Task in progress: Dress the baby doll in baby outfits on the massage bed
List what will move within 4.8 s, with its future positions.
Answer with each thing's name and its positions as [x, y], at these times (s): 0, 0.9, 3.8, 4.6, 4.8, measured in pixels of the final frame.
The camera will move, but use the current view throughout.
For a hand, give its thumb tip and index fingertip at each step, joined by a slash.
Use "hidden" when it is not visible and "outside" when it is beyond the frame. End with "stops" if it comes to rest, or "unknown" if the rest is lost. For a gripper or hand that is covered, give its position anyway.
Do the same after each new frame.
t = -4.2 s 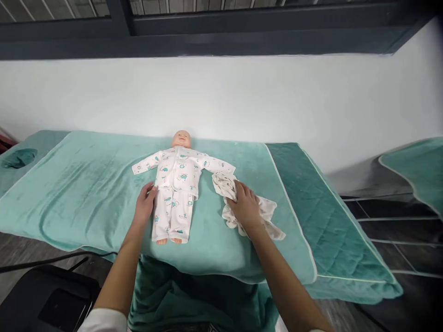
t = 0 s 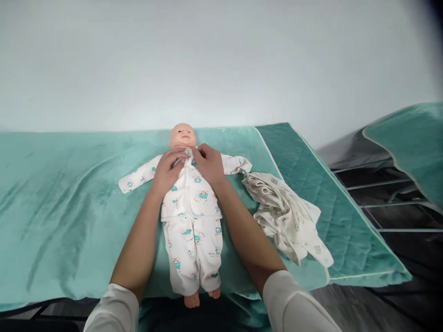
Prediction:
left hand: [184, 160]/[190, 158] [184, 166]/[187, 166] [191, 175]/[192, 166] [189, 172]/[188, 165] [187, 172]/[188, 166]
right hand: [194, 149]/[199, 159] [185, 173]/[198, 181] unknown

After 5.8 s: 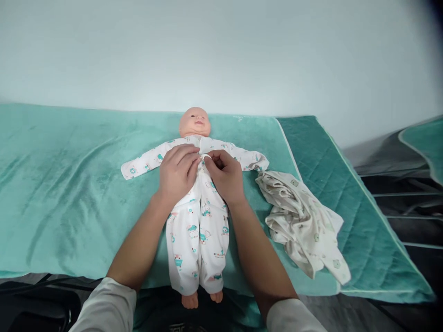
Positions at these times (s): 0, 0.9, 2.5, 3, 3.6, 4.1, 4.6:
white baby shirt with teal print: [200, 171] [198, 170] [234, 170] [237, 168] [236, 168] [162, 179] [163, 178]
left hand: [200, 160]/[203, 159] [199, 175]/[197, 178] [167, 146]/[167, 141] [175, 150]/[174, 144] [158, 152]/[161, 146] [152, 152]/[156, 147] [148, 150]/[153, 144]
right hand: [206, 159]/[206, 160] [196, 182]/[208, 184] unknown

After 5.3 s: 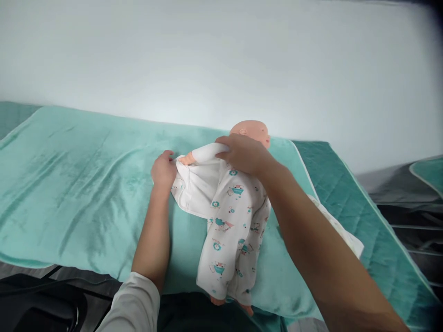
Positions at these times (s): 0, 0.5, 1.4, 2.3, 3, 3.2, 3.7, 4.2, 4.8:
baby doll: [241, 192] [245, 192] [228, 195] [220, 189] stops
white baby shirt with teal print: [194, 187] [195, 186] [264, 191] [249, 190] [251, 189] [250, 187] [265, 191] stops
white baby pants with teal print: [233, 235] [233, 235] [233, 235] [233, 235] [233, 235] [233, 235] [227, 227] [217, 229] [217, 235]
left hand: [171, 162]/[174, 154] [162, 162]/[168, 153] [198, 167]/[196, 155] [247, 170]/[246, 167] [242, 153]/[244, 149] [245, 157]/[245, 149] [203, 159]/[202, 152] [202, 177]/[198, 173] [189, 180]/[190, 178]
right hand: [219, 153]/[215, 149] [225, 152]/[223, 150] [256, 169]/[253, 162] [259, 164]/[254, 162] [276, 164]/[272, 159] [280, 167]/[278, 159] [238, 175]/[233, 161] [229, 180]/[232, 171] [238, 194]/[244, 200]

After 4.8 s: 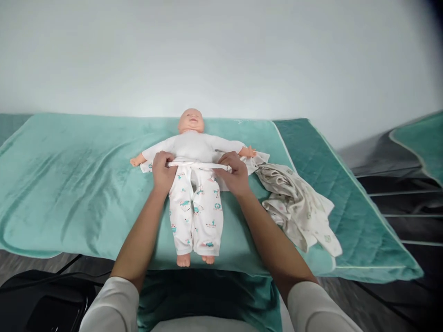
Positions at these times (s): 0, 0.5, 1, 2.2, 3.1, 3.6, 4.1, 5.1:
white baby pants with teal print: [196, 205] [197, 212] [196, 198] [196, 199] [199, 203] [195, 210] [198, 215] [143, 314]
left hand: [173, 164]/[174, 162] [174, 185]/[175, 184] [179, 173]/[177, 168] [178, 170]/[178, 166] [185, 202]/[181, 198] [180, 197]/[177, 199] [195, 244]/[186, 219] [101, 283]/[100, 291]
right hand: [214, 169]/[221, 175] [206, 185]/[214, 180] [206, 167]/[211, 163] [205, 176]/[211, 175] [209, 180]/[212, 180] [204, 213]/[210, 197] [199, 234]/[209, 213] outside/[200, 282]

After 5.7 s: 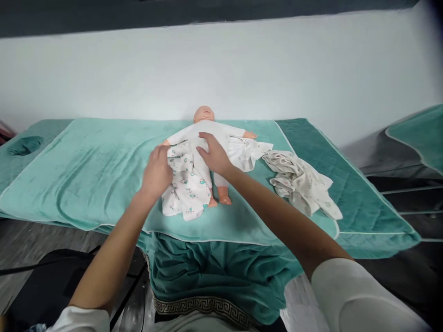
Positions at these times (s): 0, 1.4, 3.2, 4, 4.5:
baby doll: [206, 148] [138, 143] stops
white baby shirt with teal print: [242, 153] [242, 153] [134, 224] [66, 294] [94, 273]
white baby pants with teal print: [186, 183] [173, 182] [137, 232] [53, 316] [91, 280]
left hand: [167, 164]/[173, 149] [125, 146]/[128, 150] [116, 228]/[107, 219] [84, 297]/[63, 290] [162, 219]/[147, 210]

